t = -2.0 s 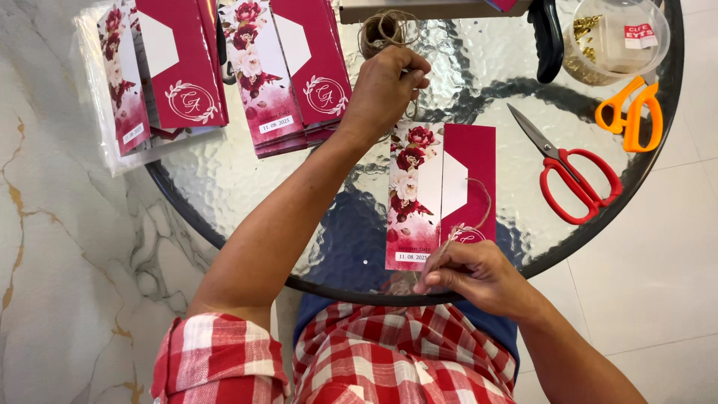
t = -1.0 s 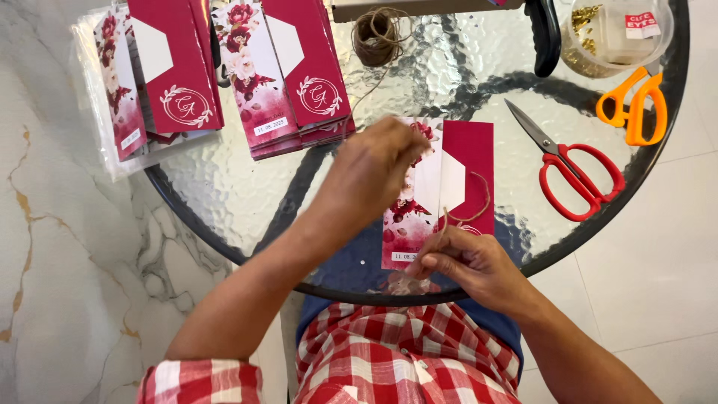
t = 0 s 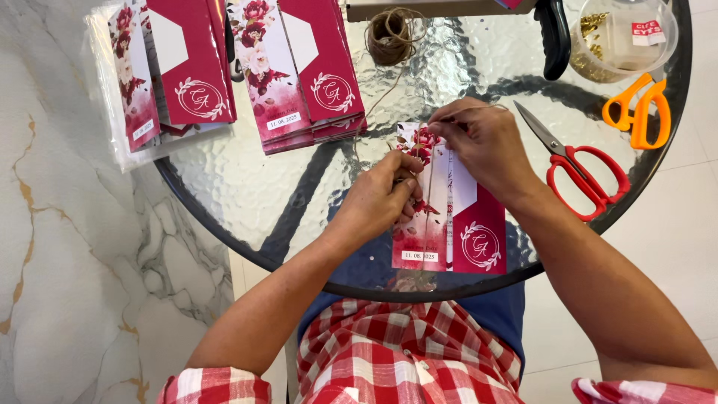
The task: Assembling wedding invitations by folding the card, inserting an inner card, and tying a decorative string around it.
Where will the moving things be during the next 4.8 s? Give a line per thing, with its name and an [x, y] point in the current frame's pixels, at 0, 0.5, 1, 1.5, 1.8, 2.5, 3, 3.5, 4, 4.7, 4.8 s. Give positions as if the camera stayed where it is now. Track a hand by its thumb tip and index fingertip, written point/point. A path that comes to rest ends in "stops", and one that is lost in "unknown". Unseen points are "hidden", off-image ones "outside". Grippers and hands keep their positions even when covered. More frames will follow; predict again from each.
burgundy floral wedding invitation: [450, 198] [451, 198] [455, 201] [455, 202] [456, 209] [455, 213] [454, 211] [453, 209] [457, 204] [482, 180] [481, 183]
jute twine strand: [431, 174] [429, 166] [426, 163] [429, 164] [433, 165] [438, 166] [438, 167] [435, 165] [441, 159] [467, 137] [461, 144]
left hand: [409, 184]/[420, 172] [414, 191]/[426, 181] [412, 195]/[422, 179] [418, 197]/[428, 187] [420, 196]/[431, 188] [416, 193]/[433, 197] [415, 190]/[432, 195] [418, 190]/[435, 195] [416, 192]/[436, 184] [418, 194]/[428, 184] [400, 207]/[410, 192]
right hand: [434, 122]/[430, 119] [432, 119]/[431, 120] [427, 123]/[426, 119] [427, 117]/[430, 117] [435, 118]/[439, 121] [450, 119]/[445, 121] [458, 124]/[455, 125] [451, 127]/[449, 124] [452, 117]/[455, 121] [504, 85]/[501, 95] [501, 93]/[502, 92]

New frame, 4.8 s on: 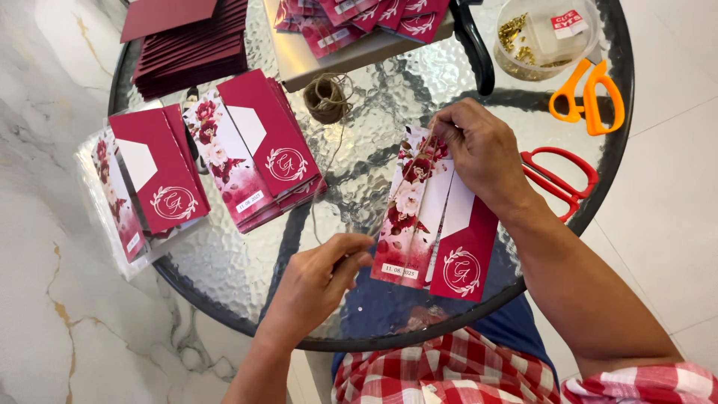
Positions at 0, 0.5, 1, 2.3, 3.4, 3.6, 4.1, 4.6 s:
burgundy floral wedding invitation: [442, 213] [441, 204] [440, 210] [426, 237] [398, 254] [399, 243] [397, 221] [397, 222]
jute twine strand: [408, 185] [384, 193] [405, 213] [407, 246] [385, 184] [399, 177] [400, 163] [399, 163]
left hand: [364, 262]/[370, 244] [299, 281]/[298, 275] [341, 346]/[349, 347] [319, 291]/[325, 287] [397, 140]/[394, 137] [405, 136]/[403, 126] [391, 169]/[398, 162] [386, 170]/[398, 161]
right hand: [436, 124]/[437, 124] [449, 115]/[448, 114] [441, 121]/[439, 122] [413, 131]/[414, 135] [388, 171]/[390, 169] [401, 162]/[401, 161] [411, 137]/[411, 139] [405, 140]/[404, 139]

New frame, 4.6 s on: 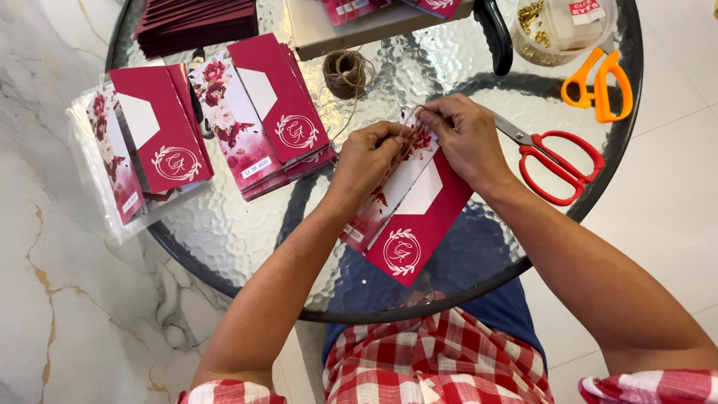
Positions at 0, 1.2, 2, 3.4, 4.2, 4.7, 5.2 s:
burgundy floral wedding invitation: [405, 196] [406, 202] [409, 204] [400, 208] stops
jute twine strand: [411, 137] [410, 131] [418, 139] [408, 136] [411, 136] [404, 143] [400, 154]
left hand: [398, 143]/[409, 135] [401, 128]/[400, 131] [416, 143]/[412, 141] [409, 152]/[406, 153] [412, 148]/[409, 148] [405, 152]/[407, 155] [404, 147]/[404, 149]
right hand: [420, 112]/[418, 111] [425, 115]/[424, 113] [426, 112]/[421, 116] [426, 137]/[425, 138] [423, 140]/[420, 129] [412, 143]/[407, 135] [409, 158]/[410, 145]

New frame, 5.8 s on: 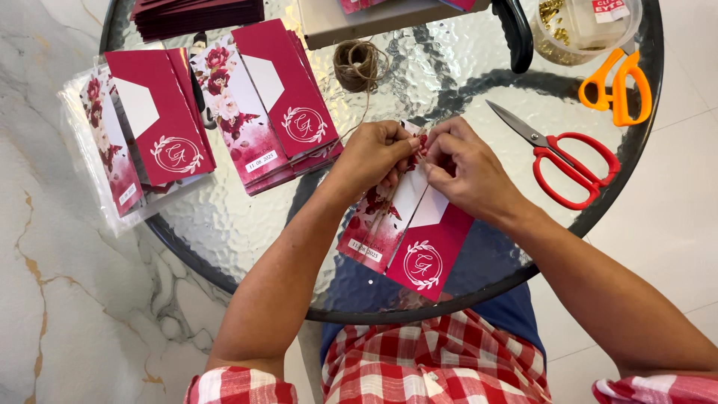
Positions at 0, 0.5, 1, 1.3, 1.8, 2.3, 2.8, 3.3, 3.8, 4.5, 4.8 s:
burgundy floral wedding invitation: [412, 210] [412, 209] [412, 211] [409, 209] [409, 209] [435, 210] stops
left hand: [415, 146]/[416, 151] [415, 141]/[416, 147] [417, 145]/[418, 152] [407, 138]/[410, 132] [411, 131]/[416, 126] [404, 144]/[404, 133] [403, 149]/[411, 139] [402, 148]/[409, 156] [402, 152]/[407, 161] [383, 146]/[388, 148] [396, 123]/[407, 127]
right hand: [425, 169]/[430, 167] [432, 156]/[430, 145] [425, 156]/[426, 150] [427, 157]/[432, 150] [430, 165]/[433, 159] [436, 160]/[441, 153] [431, 160]/[439, 154] [436, 156]/[443, 149] [421, 147]/[421, 148] [411, 149]/[414, 142] [411, 149]/[410, 145]

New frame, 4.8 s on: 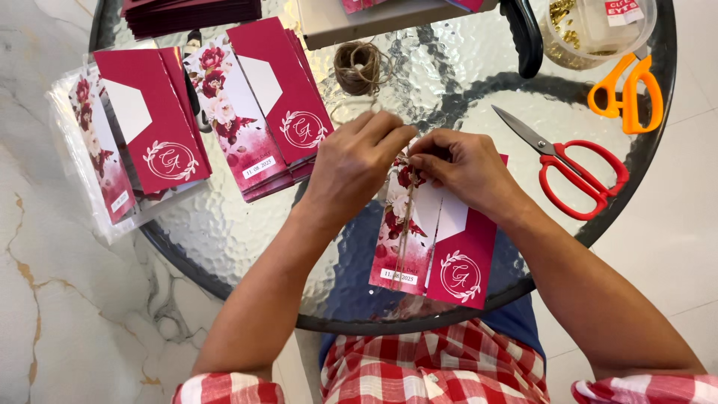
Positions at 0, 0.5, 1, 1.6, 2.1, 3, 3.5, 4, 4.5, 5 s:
jute twine strand: [412, 165] [416, 165] [415, 157] [418, 160] [418, 160] [420, 160] stops
left hand: [399, 132]/[410, 136] [347, 71]/[338, 35] [403, 135]/[411, 144] [414, 157]/[408, 150] [414, 159]/[411, 150] [416, 164]/[420, 131] [415, 160]/[419, 154] stops
right hand: [413, 157]/[412, 152] [415, 155]/[413, 156] [420, 155]/[418, 154] [422, 153]/[421, 156] [423, 153]/[420, 156] [424, 155]/[421, 152] [434, 155]/[438, 138] [432, 157]/[429, 141] [431, 154]/[427, 155] [431, 154]/[427, 156]

